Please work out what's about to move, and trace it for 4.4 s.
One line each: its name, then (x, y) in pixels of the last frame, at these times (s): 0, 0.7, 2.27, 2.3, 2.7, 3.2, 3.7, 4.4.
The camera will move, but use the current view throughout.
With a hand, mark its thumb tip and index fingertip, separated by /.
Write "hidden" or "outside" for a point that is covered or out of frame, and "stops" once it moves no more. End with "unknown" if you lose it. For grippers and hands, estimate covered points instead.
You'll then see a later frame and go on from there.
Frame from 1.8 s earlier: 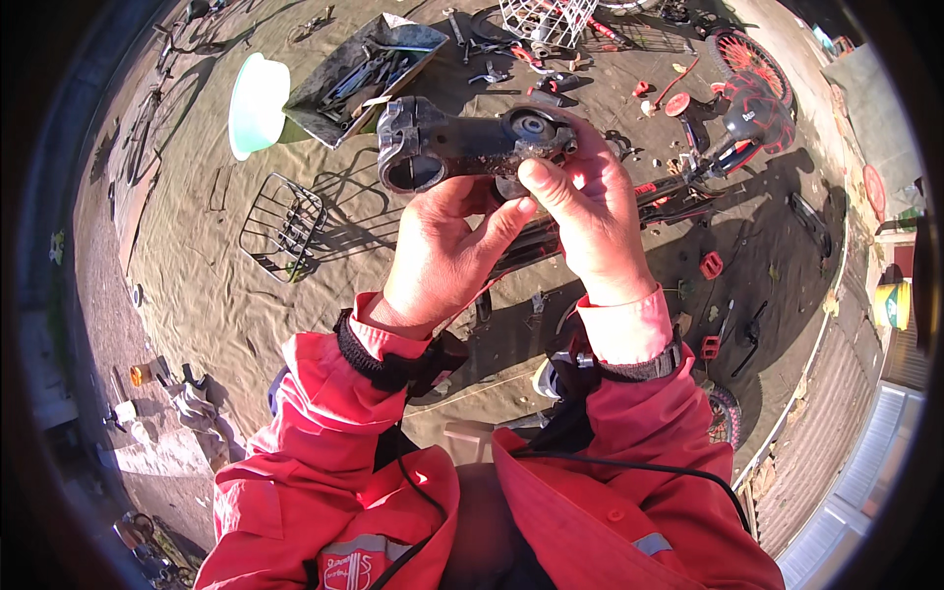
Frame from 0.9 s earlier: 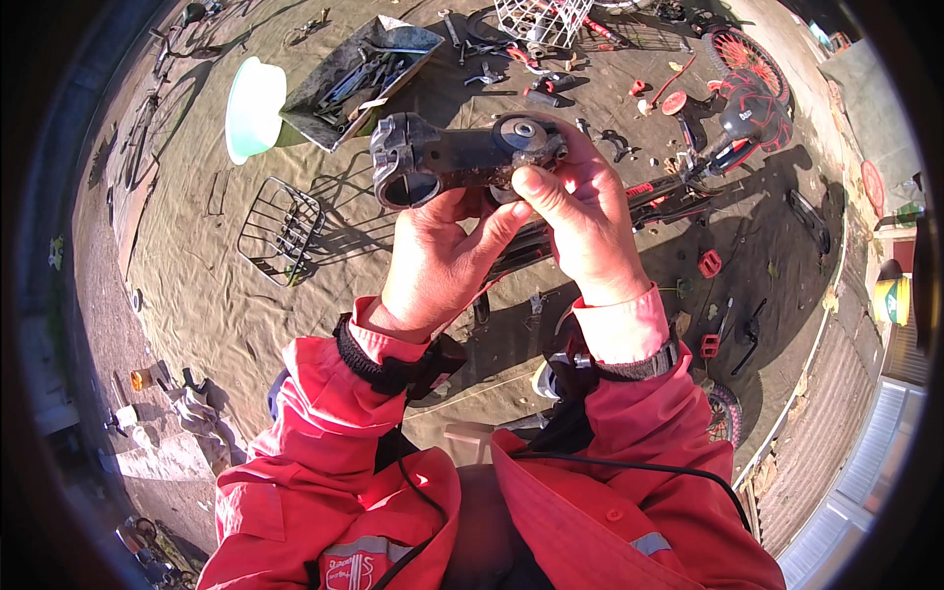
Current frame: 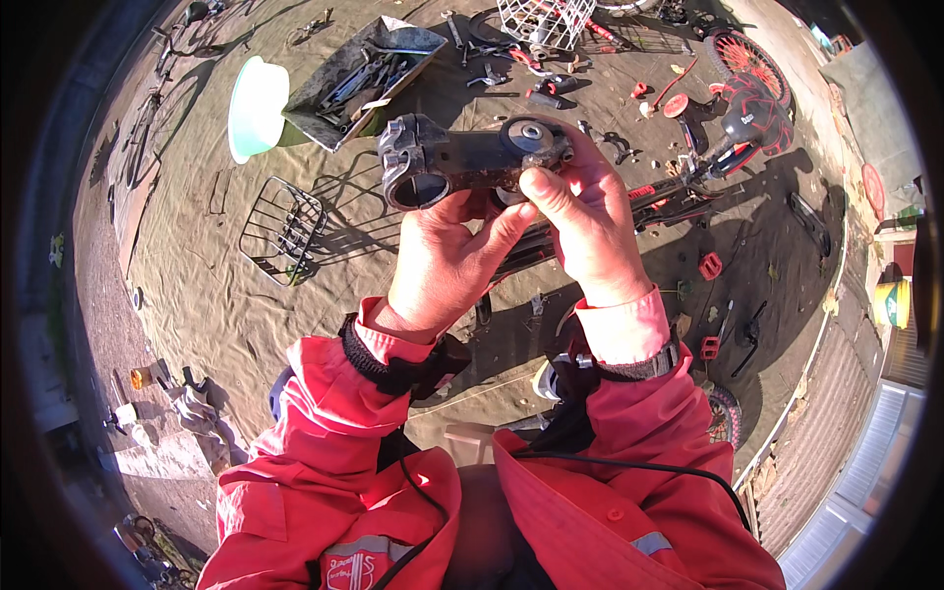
black and red bicycle frame with fork and stem: (590, 226) (592, 225) (628, 235) (629, 235) (623, 234) (619, 234) (594, 232) (604, 238)
left hand: (524, 212)/(518, 178) (527, 213)/(522, 175) (464, 186)/(461, 171) (463, 184)/(459, 165) (442, 174)/(439, 150) (505, 205)/(501, 175) (508, 202)/(504, 174) (444, 174)/(447, 155)
right hand: (522, 170)/(519, 122) (522, 174)/(518, 127) (790, 347)/(801, 333) (785, 357)/(794, 346) (715, 399)/(723, 392) (705, 280)/(713, 256) (615, 209)/(608, 165) (697, 379)/(701, 371)

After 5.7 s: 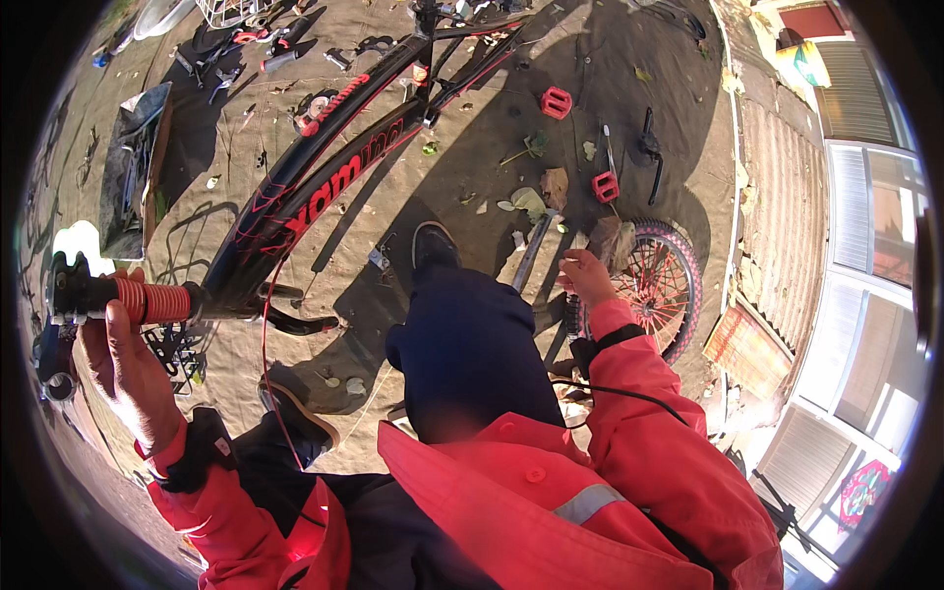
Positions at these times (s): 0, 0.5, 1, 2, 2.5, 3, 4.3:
black and red bicycle frame with fork and stem: (342, 158) (309, 166) (320, 162) (315, 179) (330, 165) (310, 162) (281, 137)
left hand: (112, 306)/(115, 293) (114, 306)/(118, 276) (126, 299)/(124, 268) (149, 289)/(143, 261) (143, 281)/(144, 260) (111, 232)/(116, 213) (146, 164)/(156, 164)
right hand: (559, 261)/(563, 254) (555, 235)/(558, 219) (477, 127)/(475, 90) (290, 204)/(263, 148) (294, 205)/(261, 147) (296, 187)/(266, 138) (228, 211)/(243, 168)

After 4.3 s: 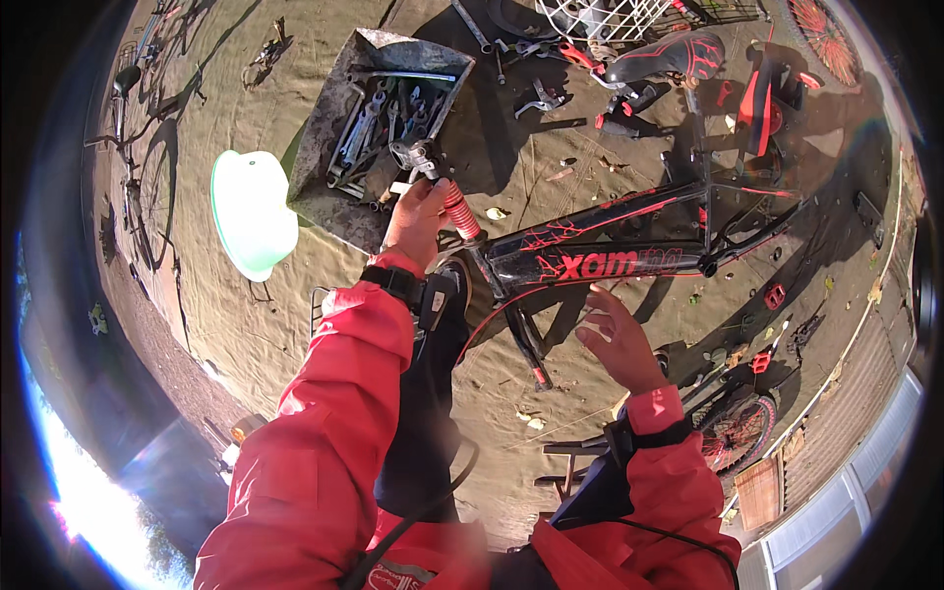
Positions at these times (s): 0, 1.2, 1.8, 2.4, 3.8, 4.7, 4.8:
black and red bicycle frame with fork and stem: (612, 243) (630, 215) (630, 215) (630, 215) hidden hidden hidden
left hand: (441, 179)/(450, 179) (389, 223)/(383, 210) (691, 386)/(639, 280) (907, 332)/(896, 271) unknown
right hand: (578, 338)/(593, 288) (637, 425)/(660, 379) (766, 525)/(780, 498) (782, 562)/(792, 546) unknown

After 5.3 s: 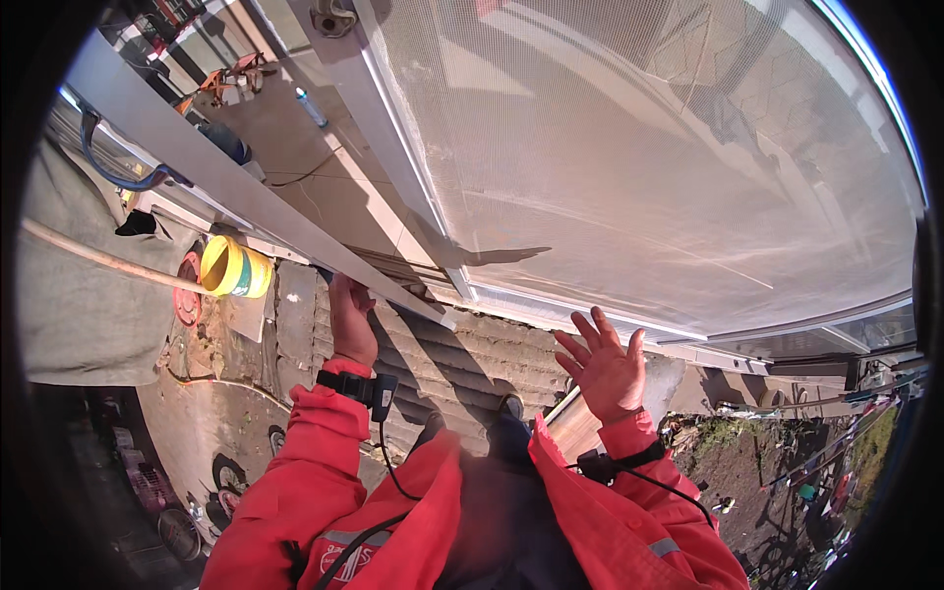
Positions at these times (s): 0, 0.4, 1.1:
aluminium-framed glass door: (221, 184) (176, 350) (155, 294)
left hand: (336, 278)/(352, 279) (266, 470)/(274, 467) (271, 290)/(274, 293)
right hand: (642, 328)/(590, 307) (495, 255)/(445, 267) (318, 131)/(302, 157)

